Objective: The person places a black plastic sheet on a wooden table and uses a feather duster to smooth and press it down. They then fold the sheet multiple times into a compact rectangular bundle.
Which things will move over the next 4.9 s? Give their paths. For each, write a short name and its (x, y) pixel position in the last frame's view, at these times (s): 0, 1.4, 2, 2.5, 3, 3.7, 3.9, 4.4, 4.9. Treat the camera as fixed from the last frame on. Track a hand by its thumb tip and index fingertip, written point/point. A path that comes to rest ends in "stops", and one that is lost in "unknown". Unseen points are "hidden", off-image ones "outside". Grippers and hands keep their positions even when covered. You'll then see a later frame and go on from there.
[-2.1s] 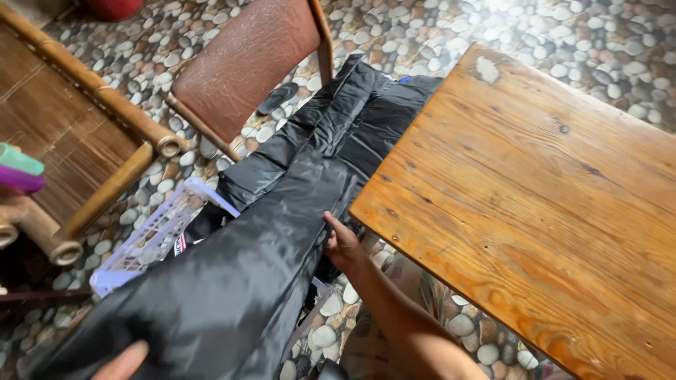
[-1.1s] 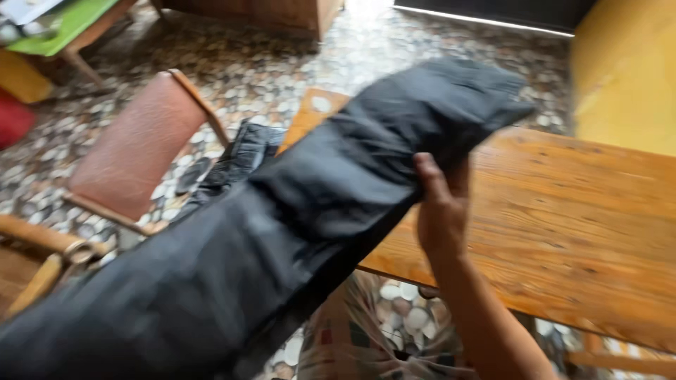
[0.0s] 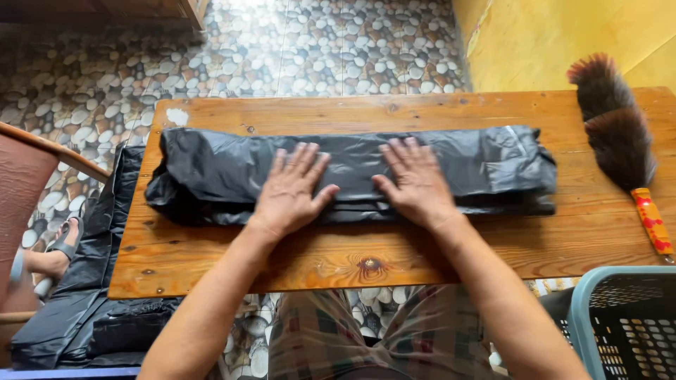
black folded plastic sheet (raincoat): (354, 176) (354, 176) (354, 176) (354, 176) (354, 176) (354, 176) (354, 176) (396, 164) (392, 162)
feather duster with orange handle: (623, 153) (601, 225) (305, 187) (481, 194) (335, 221) (460, 209) (599, 199) (583, 187) (653, 176)
left hand: (338, 190)/(328, 157) (258, 166)/(230, 144) (235, 157)/(212, 140) (255, 165)/(223, 143) (244, 168)/(221, 143) (295, 199)/(287, 162) (310, 200)/(306, 162) (356, 170)/(349, 180) (330, 77)/(338, 72)
right hand: (374, 179)/(382, 148) (587, 188)/(583, 210) (341, 253)/(344, 213) (496, 242)/(504, 229) (401, 285)/(396, 256) (479, 264)/(477, 261) (554, 247)/(551, 256) (543, 241)/(541, 246) (576, 255)/(577, 240)

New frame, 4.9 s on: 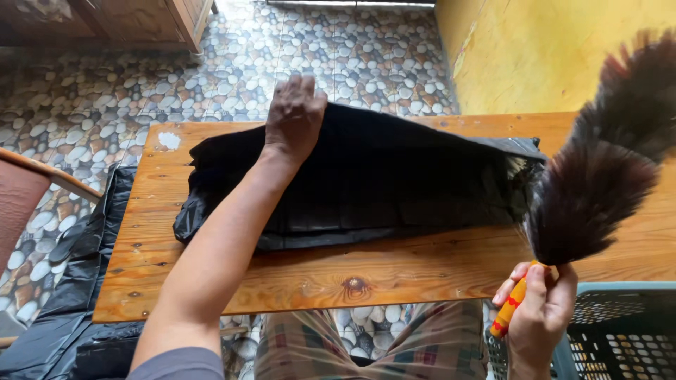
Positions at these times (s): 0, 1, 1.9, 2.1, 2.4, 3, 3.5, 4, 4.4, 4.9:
black folded plastic sheet (raincoat): (364, 182) (363, 176) (359, 171) (363, 176) (377, 194) (371, 190) stops
feather duster with orange handle: (586, 195) (401, 207) (480, 206) (498, 219) (471, 226) (329, 231) (331, 238) (416, 220) (470, 219) (582, 222)
left hand: (310, 102)/(317, 97) (274, 147)/(233, 120) (330, 179)/(319, 144) (345, 197)/(340, 166) (341, 212)/(336, 170) (274, 197)/(253, 156) (268, 189)/(245, 152) (263, 179)/(250, 152) (267, 187)/(257, 163) (383, 217)/(385, 183)
right hand: (540, 268)/(541, 253) (431, 289)/(431, 256) (478, 259)/(485, 241) (496, 275)/(508, 256) (458, 285)/(472, 259) (369, 300)/(370, 263) (371, 308)/(371, 269) (403, 282)/(415, 253) (476, 274)/(481, 256) (541, 269)/(554, 262)

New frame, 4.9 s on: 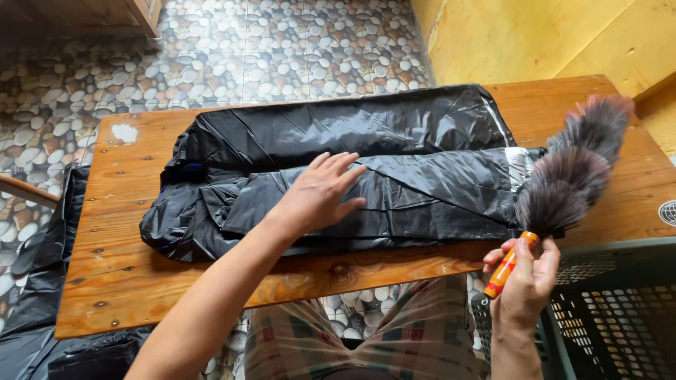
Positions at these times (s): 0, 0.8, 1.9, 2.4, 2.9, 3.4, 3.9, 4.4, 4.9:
feather duster with orange handle: (562, 192) (623, 195) (325, 214) (299, 209) (546, 157) (555, 160) (567, 159) (372, 214) (448, 203)
left hand: (364, 202)/(364, 166) (404, 133)/(392, 131) (227, 183)/(202, 150) (221, 185)/(198, 153) (288, 212)/(293, 171) (312, 160)/(301, 166) (308, 139)/(312, 135) (327, 160)/(312, 145) (278, 171)/(254, 135)
right hand: (524, 242)/(536, 233) (555, 263)/(572, 245) (366, 282)/(367, 244) (354, 284)/(352, 248) (508, 218)/(525, 204) (508, 218)/(526, 205) (516, 220)/(535, 203) (419, 287)/(421, 250) (432, 276)/(444, 250)

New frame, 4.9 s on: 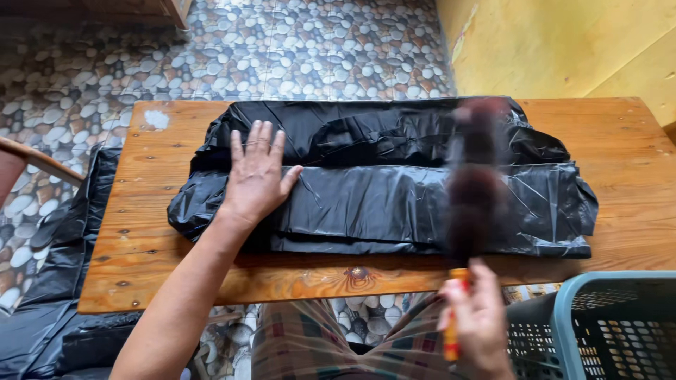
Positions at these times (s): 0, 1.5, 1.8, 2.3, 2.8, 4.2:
black folded plastic sheet (raincoat): (380, 177) (380, 177) (380, 177) (386, 181) (387, 182) (377, 162)
feather duster with orange handle: (472, 216) (590, 212) (605, 211) (625, 215) (654, 215) (497, 189)
left hand: (302, 170)/(282, 132) (278, 187)/(259, 150) (336, 239)/(340, 191) (359, 242)/(359, 226) (365, 171)/(355, 180) (315, 119)/(294, 87)
right hand: (450, 289)/(464, 263) (560, 256)/(568, 248) (564, 257)/(575, 244) (580, 266)/(590, 254) (601, 278)/(616, 260) (506, 260)/(516, 230)

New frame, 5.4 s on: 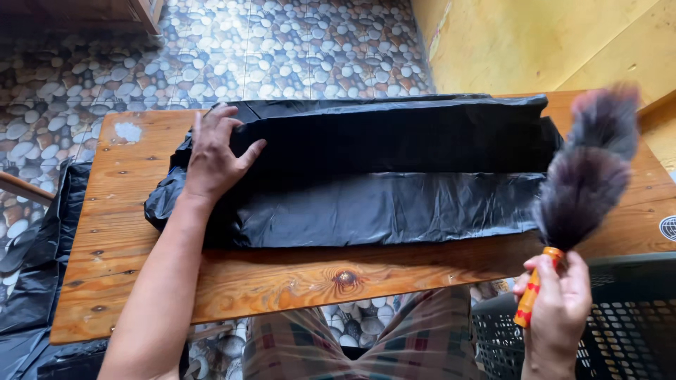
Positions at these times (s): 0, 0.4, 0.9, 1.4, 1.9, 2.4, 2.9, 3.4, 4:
black folded plastic sheet (raincoat): (354, 172) (364, 173) (371, 175) (369, 177) (361, 175) (371, 172) (360, 172) stops
feather duster with orange handle: (576, 201) (629, 221) (440, 219) (517, 218) (551, 221) (498, 217) (546, 226) (573, 223) (578, 207)
left hand: (263, 144)/(242, 129) (262, 222)/(255, 215) (278, 242)/(268, 216) (276, 226)/(261, 216) (331, 148)/(319, 103) (347, 242)/(344, 203) (369, 203)/(356, 179) (408, 145)/(396, 123) (426, 239)/(423, 203)
right hand: (543, 260)/(547, 253) (585, 290)/(607, 260) (421, 302)/(432, 265) (497, 288)/(506, 269) (526, 291)/(534, 273) (475, 300)/(485, 271) (518, 287)/(523, 272) (542, 293)/(550, 273) (516, 302)/(526, 271)

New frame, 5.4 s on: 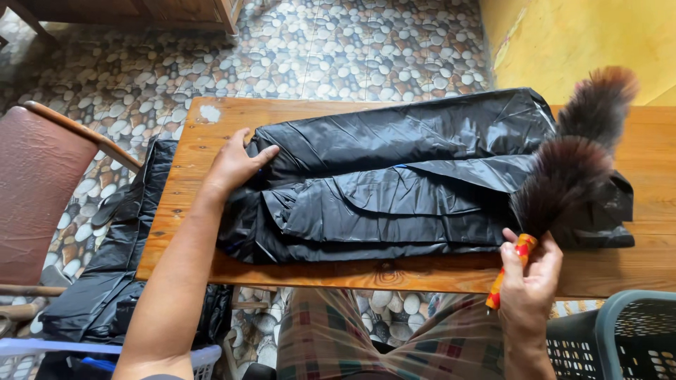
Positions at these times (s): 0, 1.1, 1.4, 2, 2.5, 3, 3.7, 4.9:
black folded plastic sheet (raincoat): (412, 179) (358, 225) (332, 222) (404, 212) (410, 217) (420, 207) (416, 209) (423, 199)
feather duster with orange handle: (560, 188) (340, 65) (293, 80) (463, 132) (540, 134) (556, 135) (564, 139) (568, 141)
left hand: (277, 151)/(250, 131) (421, 355)/(418, 304) (503, 334)/(504, 300) (555, 325)/(551, 322) (323, 224)/(343, 203) (325, 207)/(340, 172) (344, 187)/(365, 175) (355, 168)/(369, 152)
right hand: (510, 247)/(538, 228) (359, 122)/(362, 97) (343, 138)/(338, 108) (487, 192)/(489, 161) (528, 190)/(538, 170) (540, 191)/(550, 172) (551, 190)/(560, 173) (557, 191)/(566, 175)

